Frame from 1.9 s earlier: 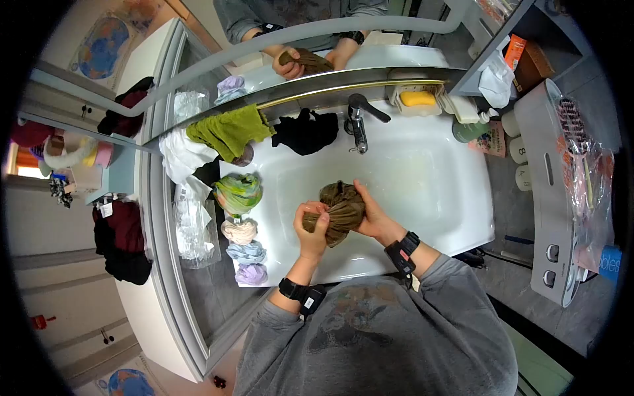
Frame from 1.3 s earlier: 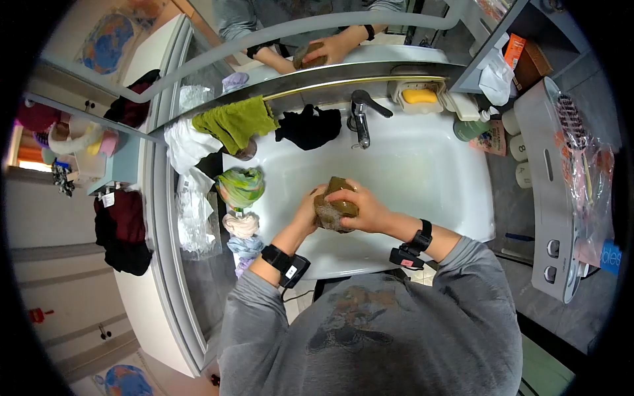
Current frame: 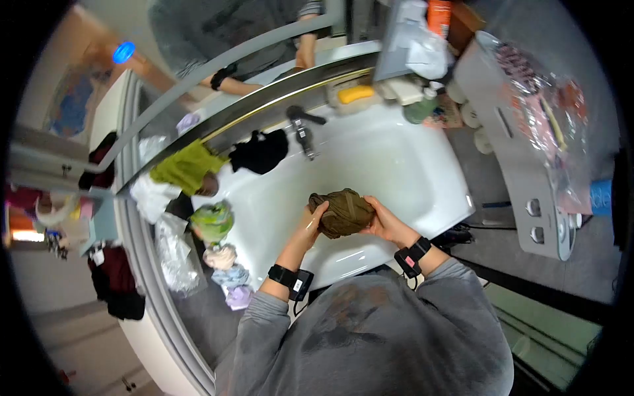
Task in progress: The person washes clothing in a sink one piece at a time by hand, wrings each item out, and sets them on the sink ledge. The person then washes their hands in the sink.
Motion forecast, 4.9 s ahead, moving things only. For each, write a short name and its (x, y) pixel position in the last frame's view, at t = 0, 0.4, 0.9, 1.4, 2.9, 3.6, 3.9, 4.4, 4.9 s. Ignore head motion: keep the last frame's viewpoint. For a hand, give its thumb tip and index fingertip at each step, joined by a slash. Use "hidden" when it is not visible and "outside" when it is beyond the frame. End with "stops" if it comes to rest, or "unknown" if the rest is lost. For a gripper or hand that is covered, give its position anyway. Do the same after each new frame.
olive brown garment: (343, 213) (448, 168) stops
black garment: (260, 151) (260, 151) (260, 151) (266, 148) (323, 209) (323, 204) (321, 210) (320, 209) (329, 216)
left hand: (323, 197)/(326, 198) (444, 174)/(432, 156) (407, 172)/(406, 163) (261, 157)/(242, 139) (318, 230)/(306, 211) (259, 231)/(263, 213) (281, 243)/(278, 229) (290, 217)/(284, 229) (278, 216)/(290, 211)
right hand: (366, 194)/(352, 202) (473, 179)/(460, 172) (428, 192)/(418, 191) (322, 190)/(318, 191) (349, 217)/(343, 198) (374, 191)/(381, 186) (366, 205)/(370, 199) (292, 217)/(276, 192) (285, 228)/(291, 220)

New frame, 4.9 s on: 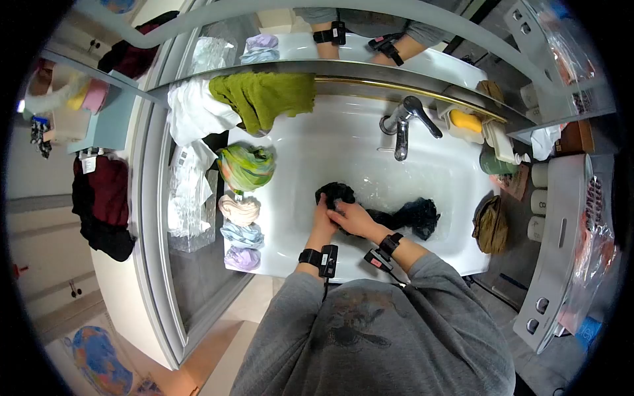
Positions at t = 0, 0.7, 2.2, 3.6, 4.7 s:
black garment: (369, 213) (362, 215) (372, 204) (397, 234) (366, 196)
left hand: (321, 191)/(334, 190) (292, 194)/(290, 193) (338, 190)/(329, 179) (323, 203)/(325, 185) (353, 207)/(350, 194)
right hand: (331, 211)/(336, 203) (426, 205)/(427, 196) (412, 190)/(418, 180) (479, 214)/(485, 196) (371, 214)/(371, 206)

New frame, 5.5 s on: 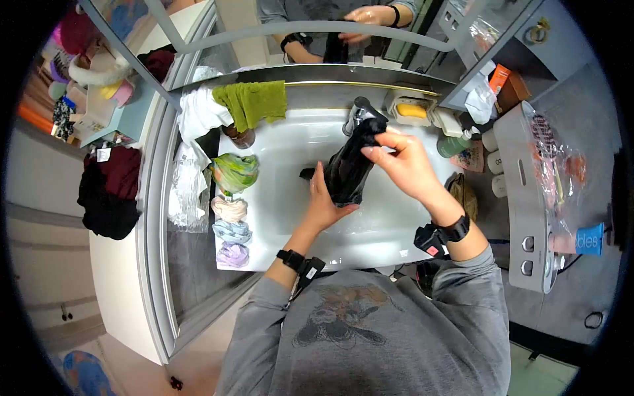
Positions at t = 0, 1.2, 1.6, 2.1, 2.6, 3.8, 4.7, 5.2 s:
black garment: (351, 165) (325, 199) (332, 206) (347, 202) (328, 200) (344, 180) (355, 203) (345, 194)
left hand: (356, 204)/(319, 162) (294, 185)/(305, 177) (307, 185)/(322, 180) (346, 199)/(349, 190) (308, 183)/(316, 180) (335, 171)/(333, 162) (362, 225)/(369, 189) (326, 174)/(336, 175)
right hand: (368, 150)/(369, 143) (351, 188)/(339, 187) (346, 191)/(334, 197) (367, 189)/(335, 196) (346, 190)/(333, 190) (371, 177)/(351, 190) (352, 182)/(336, 184) (359, 188)/(358, 172)

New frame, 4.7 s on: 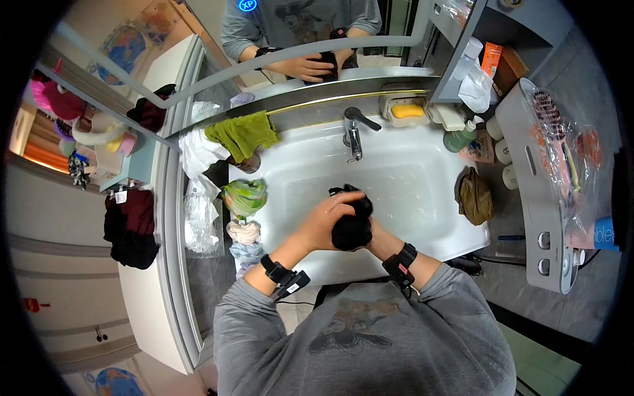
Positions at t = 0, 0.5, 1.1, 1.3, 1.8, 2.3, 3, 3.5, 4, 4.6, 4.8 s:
black garment: (352, 219) (345, 209) (347, 219) (351, 210) (343, 192) (341, 208) (340, 229) (362, 230) (391, 232) (479, 229) (481, 225)
left hand: (358, 241)/(359, 206) (324, 191)/(335, 191) (343, 194)/(354, 204) (336, 192)/(339, 189) (339, 187)/(335, 186) (320, 195)/(332, 195) (339, 214)/(350, 218) (348, 213)/(353, 210) (380, 207)/(381, 214) (476, 226)/(469, 210) (477, 220)/(467, 206)
right hand: (349, 197)/(335, 201) (356, 203)/(355, 186) (353, 215)/(346, 197) (358, 203)/(352, 188) (367, 186)/(343, 196) (343, 200)/(348, 185) (341, 220)/(345, 209) (376, 215)/(374, 216) (404, 221)/(409, 216) (471, 233)/(493, 236) (471, 229)/(490, 233)

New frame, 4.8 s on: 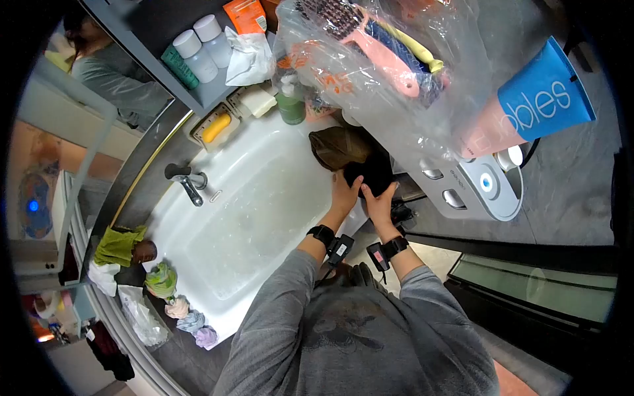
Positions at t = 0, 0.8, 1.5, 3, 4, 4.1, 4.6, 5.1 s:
left hand: (360, 174)/(343, 166) (232, 263)/(221, 262) (226, 230)/(218, 228) (242, 259)/(237, 258) (227, 277)/(223, 274) (220, 280)/(213, 278) (255, 261)/(257, 258) (243, 289)/(237, 287)
right hand: (362, 185)/(390, 173) (288, 222)/(295, 205) (242, 216)/(244, 200) (247, 232)/(243, 227) (269, 206)/(272, 189) (290, 198)/(297, 178) (255, 247)/(262, 230) (289, 247)/(299, 245)

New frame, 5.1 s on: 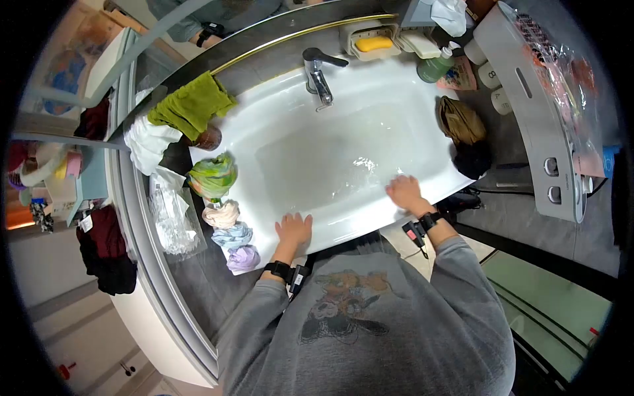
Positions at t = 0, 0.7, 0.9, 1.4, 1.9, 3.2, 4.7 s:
left hand: (311, 215)/(299, 212) (288, 189)/(272, 189) (281, 173)/(268, 179) (308, 140)/(292, 137) (291, 185)/(273, 182) (335, 209)/(332, 202) (299, 189)/(291, 185)
right hand: (382, 187)/(388, 189) (381, 152)/(392, 142) (400, 128)/(409, 128) (342, 125)/(352, 108) (393, 140)/(398, 130) (348, 207)/(342, 200) (375, 148)/(378, 149)

